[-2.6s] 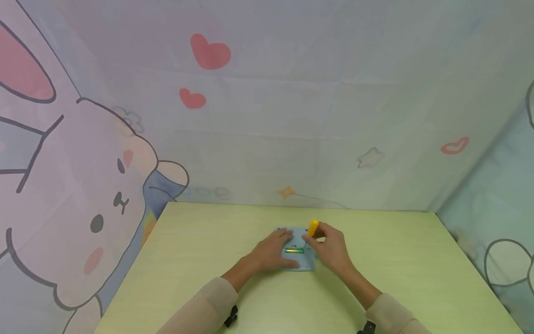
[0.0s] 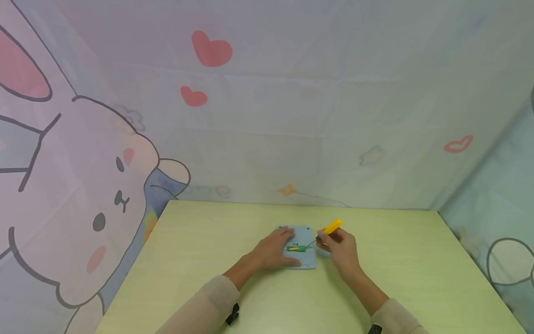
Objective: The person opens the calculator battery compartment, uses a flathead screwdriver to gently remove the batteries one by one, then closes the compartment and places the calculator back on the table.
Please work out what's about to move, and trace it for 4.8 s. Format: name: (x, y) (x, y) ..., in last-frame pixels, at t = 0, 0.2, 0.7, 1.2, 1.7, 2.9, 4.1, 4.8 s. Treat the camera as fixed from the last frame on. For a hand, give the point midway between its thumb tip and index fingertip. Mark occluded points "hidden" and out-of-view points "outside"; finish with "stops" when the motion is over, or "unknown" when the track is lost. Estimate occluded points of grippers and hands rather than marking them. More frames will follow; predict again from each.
yellow-handled screwdriver: (327, 232) (330, 232) (316, 234) (329, 232) (333, 234) (332, 228) (342, 227) (348, 229)
right hand: (315, 228) (316, 228) (305, 232) (316, 228) (318, 228) (320, 226) (331, 225) (339, 228)

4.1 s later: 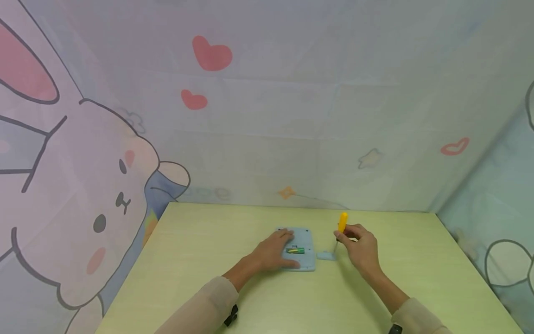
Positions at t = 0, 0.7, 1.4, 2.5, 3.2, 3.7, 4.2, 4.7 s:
yellow-handled screwdriver: (341, 228) (346, 230) (344, 237) (346, 246) stops
right hand: (330, 227) (338, 229) (339, 237) (342, 246) (341, 247) (341, 246) (341, 245) (332, 243)

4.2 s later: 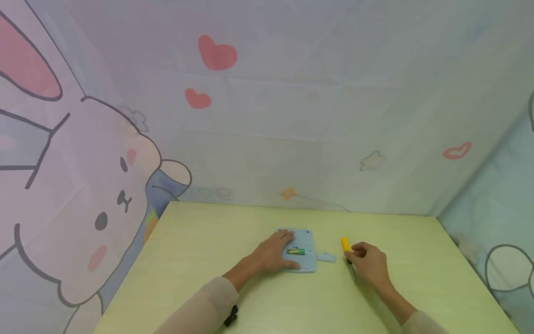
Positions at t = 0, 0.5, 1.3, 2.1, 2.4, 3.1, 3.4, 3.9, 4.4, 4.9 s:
right hand: (342, 247) (333, 245) (317, 241) (304, 241) (301, 242) (297, 245) stops

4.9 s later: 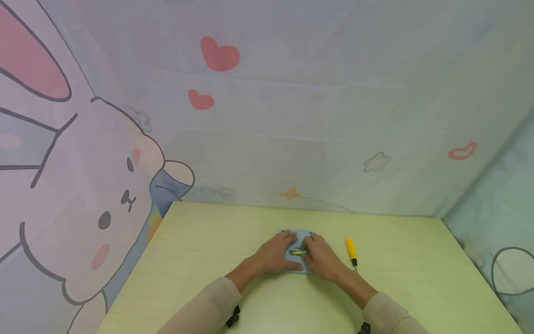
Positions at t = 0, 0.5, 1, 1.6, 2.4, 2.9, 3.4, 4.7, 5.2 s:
green and gold battery: (300, 252) (300, 251) (302, 249) (310, 251) (316, 248) (318, 248) (322, 248) (336, 248) (340, 249)
right hand: (299, 248) (298, 246) (301, 243) (307, 243) (310, 239) (314, 237) (316, 238) (329, 237) (332, 239)

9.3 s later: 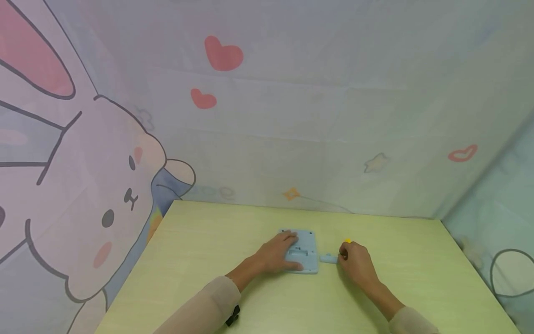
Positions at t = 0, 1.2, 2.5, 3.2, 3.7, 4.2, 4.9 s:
right hand: (335, 250) (333, 248) (327, 253) (323, 254) (323, 254) (322, 254) (320, 251)

